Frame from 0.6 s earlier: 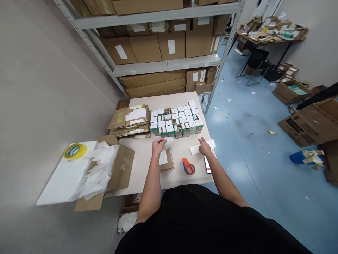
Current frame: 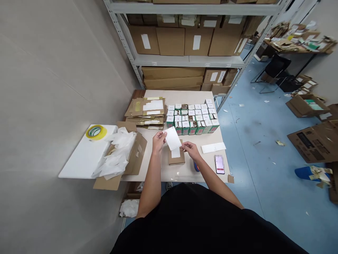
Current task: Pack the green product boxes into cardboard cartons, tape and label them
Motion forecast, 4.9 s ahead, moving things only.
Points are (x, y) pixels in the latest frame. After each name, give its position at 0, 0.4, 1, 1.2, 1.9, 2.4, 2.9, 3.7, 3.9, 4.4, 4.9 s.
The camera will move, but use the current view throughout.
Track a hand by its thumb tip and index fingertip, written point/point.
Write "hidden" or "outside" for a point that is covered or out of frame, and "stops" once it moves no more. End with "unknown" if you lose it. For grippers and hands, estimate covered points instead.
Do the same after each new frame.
white adhesive label: (173, 138) (169, 140) (172, 148) (173, 147) (183, 141) (183, 142) (127, 170) outside (81, 252) (82, 227) (134, 176)
label backing paper: hidden hidden hidden hidden hidden (187, 142) (158, 162) (126, 199) (123, 201) hidden hidden
left hand: (167, 132)/(165, 134) (164, 133)/(162, 135) (170, 141)/(166, 135) (177, 149)/(176, 146) (181, 144)/(181, 143) (180, 143)/(180, 144) (123, 178)/(126, 177) outside outside/(87, 253) (89, 231)/(87, 232) (145, 183)/(137, 186)
right hand: (182, 146)/(182, 146) (178, 148)/(178, 149) (177, 149)/(177, 150) (177, 148)/(177, 149) (187, 146)/(187, 147) (191, 143)/(191, 144) (160, 162)/(166, 161) (126, 198)/(127, 196) (126, 196)/(128, 192) (86, 225)/(93, 229) (134, 178)/(138, 179)

